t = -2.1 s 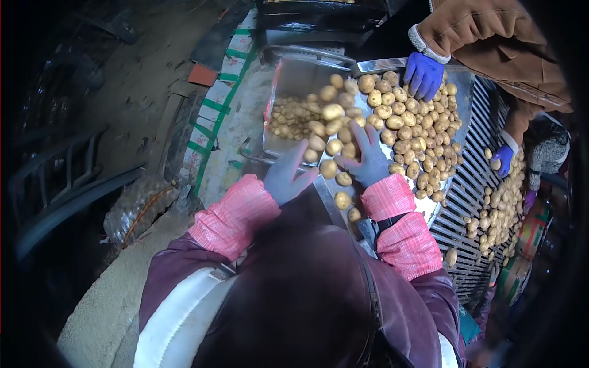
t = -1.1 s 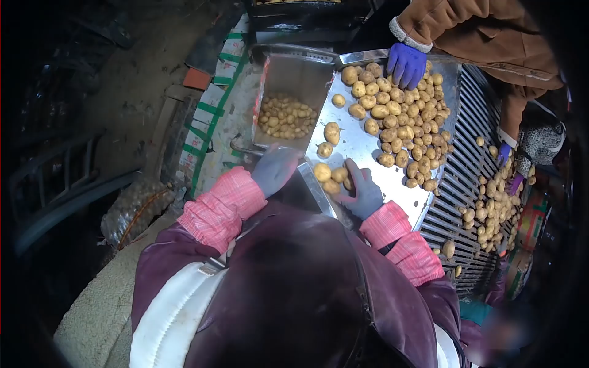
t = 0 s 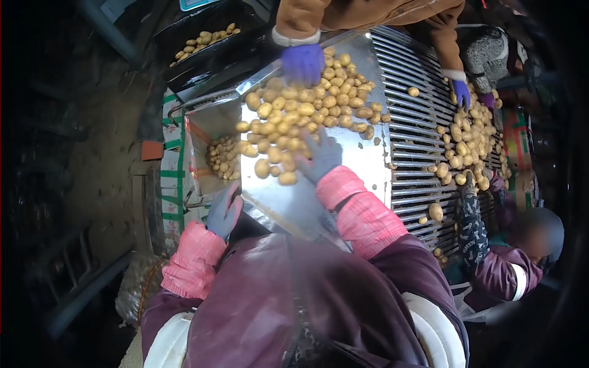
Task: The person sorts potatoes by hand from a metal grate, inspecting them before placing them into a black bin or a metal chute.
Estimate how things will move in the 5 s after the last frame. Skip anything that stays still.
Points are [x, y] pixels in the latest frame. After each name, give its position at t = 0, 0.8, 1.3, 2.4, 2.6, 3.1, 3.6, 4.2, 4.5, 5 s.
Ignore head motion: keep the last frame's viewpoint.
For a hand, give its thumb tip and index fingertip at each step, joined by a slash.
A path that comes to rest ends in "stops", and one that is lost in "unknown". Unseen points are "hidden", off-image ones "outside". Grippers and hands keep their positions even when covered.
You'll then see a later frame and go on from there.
left hand: [239, 201]/[236, 184] [256, 202]/[244, 180] [257, 203]/[246, 184] [256, 201]/[240, 176] [257, 202]/[243, 177] [256, 203]/[239, 179] [255, 203]/[240, 180] [260, 195]/[247, 172] [261, 190]/[249, 167] [264, 187]/[251, 158]
right hand: [298, 157]/[308, 130] [340, 114]/[352, 104] [298, 155]/[304, 131] [265, 178]/[263, 146] [313, 125]/[323, 105] [266, 142]/[266, 121] [311, 146]/[314, 127] [290, 112]/[294, 89] [257, 109]/[262, 84] [305, 97]/[311, 81]

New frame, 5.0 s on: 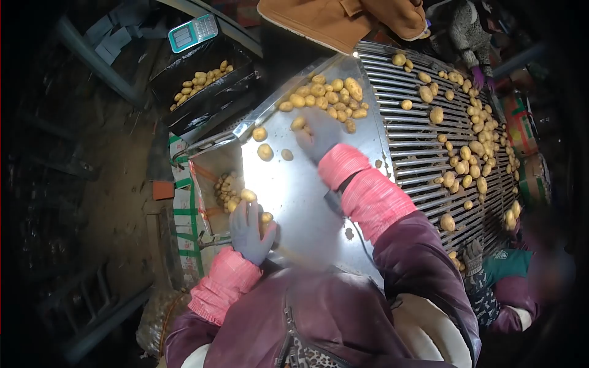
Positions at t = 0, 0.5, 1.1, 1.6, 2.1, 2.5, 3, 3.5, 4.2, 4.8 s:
long metal bar: [288, 257] [288, 257] [288, 257] [288, 257] [288, 257] [288, 257] [288, 257] [288, 257] [288, 257] [332, 272]
left hand: [270, 226]/[254, 201] [272, 225]/[260, 203] [272, 224]/[255, 200] [274, 226]/[254, 202] [277, 227]/[251, 198] [274, 225]/[251, 198] [270, 224]/[239, 200] [249, 235]/[220, 215] [249, 239]/[234, 218] [295, 251]/[297, 235]
right hand: [299, 133]/[304, 116] [316, 97]/[326, 82] [319, 129]/[319, 116] [306, 156]/[303, 140] [296, 105]/[304, 94] [275, 131]/[272, 114] [286, 215]/[281, 169] [265, 234]/[259, 188] [376, 225]/[381, 213] [358, 278]/[365, 265]

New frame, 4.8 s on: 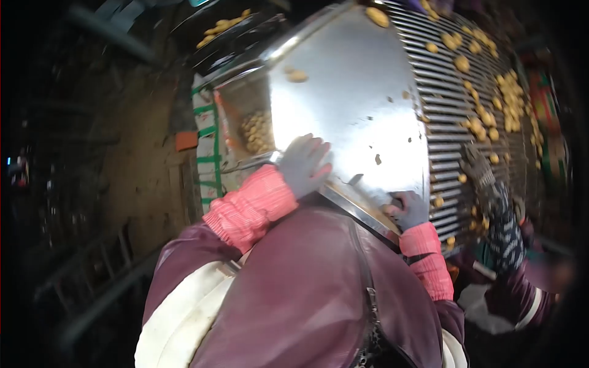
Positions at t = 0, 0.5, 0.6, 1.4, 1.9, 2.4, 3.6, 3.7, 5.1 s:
long metal bar: [361, 201] [371, 140] [351, 120] [298, 106] [330, 94] stops
left hand: [325, 168]/[328, 148] [293, 175]/[297, 160] [289, 178]/[293, 164] [275, 126]/[267, 112] [237, 121]/[235, 114] [280, 116]/[279, 117] [277, 119]/[274, 124] [272, 102]/[273, 109] [360, 226]/[375, 217]
right hand: [387, 210]/[395, 196] [370, 136]/[378, 109] [349, 110]/[356, 84] [303, 129]/[304, 101] [331, 91]/[338, 71] [332, 92]/[333, 72] [333, 93]/[335, 70] [333, 91]/[336, 70] [429, 269]/[415, 266]

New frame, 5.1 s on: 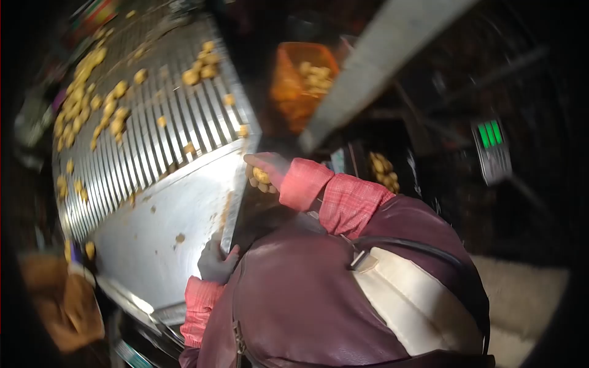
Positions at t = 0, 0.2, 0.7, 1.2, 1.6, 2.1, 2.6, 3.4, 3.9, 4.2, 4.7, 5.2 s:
small yellow potato: [261, 175] [321, 165] hidden hidden hidden hidden hidden hidden hidden hidden hidden hidden
large lumpy potato: hidden hidden hidden hidden hidden hidden hidden [136, 233] [136, 233] [136, 233] [135, 235] [132, 270]
left hand: [236, 250]/[222, 236] [237, 249]/[226, 234] [225, 245]/[224, 244] [171, 252]/[168, 249] [172, 250]/[155, 249] [160, 237]/[149, 240] [164, 238]/[147, 239] [155, 232]/[140, 236] [152, 232]/[143, 238] [159, 242]/[149, 243] [141, 233]/[129, 232] [127, 272]/[126, 265]
right hand: [247, 156]/[251, 175] [315, 163]/[314, 163] [281, 129]/[280, 111] [181, 64]/[183, 51] [188, 74]/[192, 64] [126, 129]/[127, 121] [103, 139]/[101, 133] [88, 114]/[88, 107] [97, 173]/[93, 167] [128, 211]/[118, 210] [154, 180]/[152, 179] [172, 223]/[157, 232]

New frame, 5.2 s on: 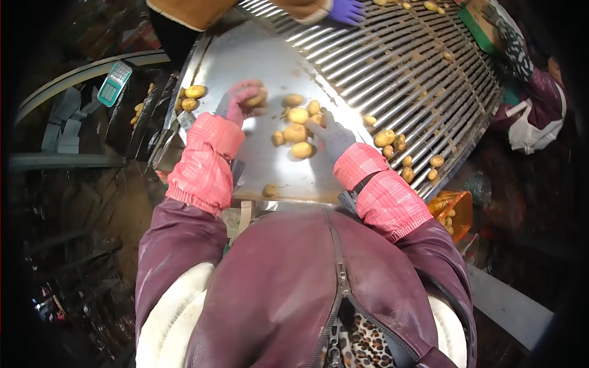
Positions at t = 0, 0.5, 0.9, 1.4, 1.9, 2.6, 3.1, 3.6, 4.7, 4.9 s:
large lumpy potato: [255, 96] [248, 121] [243, 143] [178, 167] [213, 160] [289, 147] [396, 218] [412, 271] [425, 264] [436, 262]
large oval potato: [295, 133] [271, 122] [249, 113] [183, 147] [216, 131] [281, 106] [375, 171] [399, 226] [394, 211] [380, 199]
smooth yellow potato: [195, 92] [195, 92] [195, 92] [195, 92] [212, 90] [325, 131] [414, 223] [422, 280] [418, 255] [417, 249]
handful of potatoes: hidden [333, 122] [327, 113] hidden hidden [363, 151] [431, 258] [412, 304] hidden hidden
left hand: [253, 90]/[259, 86] [303, 144]/[313, 119] [251, 127]/[248, 108] [158, 140]/[173, 142] [216, 101]/[216, 93] [285, 91]/[329, 106] [421, 186]/[424, 214] [440, 252]/[429, 276] [433, 233]/[433, 246] [422, 213]/[424, 238]
right hand: [322, 141]/[309, 124] [330, 129]/[325, 114] [322, 119]/[318, 107] [274, 105]/[271, 94] [294, 94]/[310, 79] [368, 145]/[352, 127] [446, 259]/[432, 242] [422, 308]/[418, 291] [426, 274]/[440, 260] [448, 270]/[447, 256]

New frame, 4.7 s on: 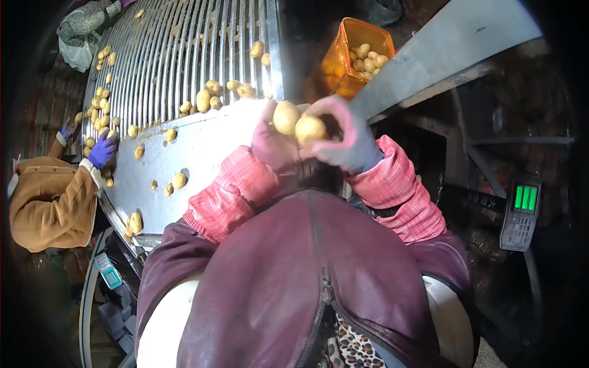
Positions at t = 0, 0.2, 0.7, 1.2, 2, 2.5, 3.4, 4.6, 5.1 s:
large lumpy potato: [311, 131] [312, 115] [306, 108] [299, 118] hidden hidden hidden hidden hidden
large oval potato: [286, 118] [263, 127] [235, 146] [228, 149] [214, 154] [271, 154] [416, 177] hidden hidden
smooth yellow potato: [303, 131] [290, 131] [258, 146] [251, 150] [240, 153] [319, 151] [421, 199] hidden hidden
left hand: [266, 106]/[307, 105] [243, 110]/[289, 112] [213, 133]/[255, 130] [208, 136]/[248, 133] [195, 143]/[236, 133] [260, 138]/[284, 138] [282, 129]/[279, 109] [252, 146]/[241, 124] [243, 148]/[233, 126]
right hand: [311, 140]/[308, 110] [329, 104]/[316, 94] [324, 92]/[300, 102] [317, 96]/[289, 109] [281, 133]/[278, 135] [320, 140]/[304, 126] [419, 187]/[420, 167] [417, 192]/[414, 187] [402, 158]/[403, 156]

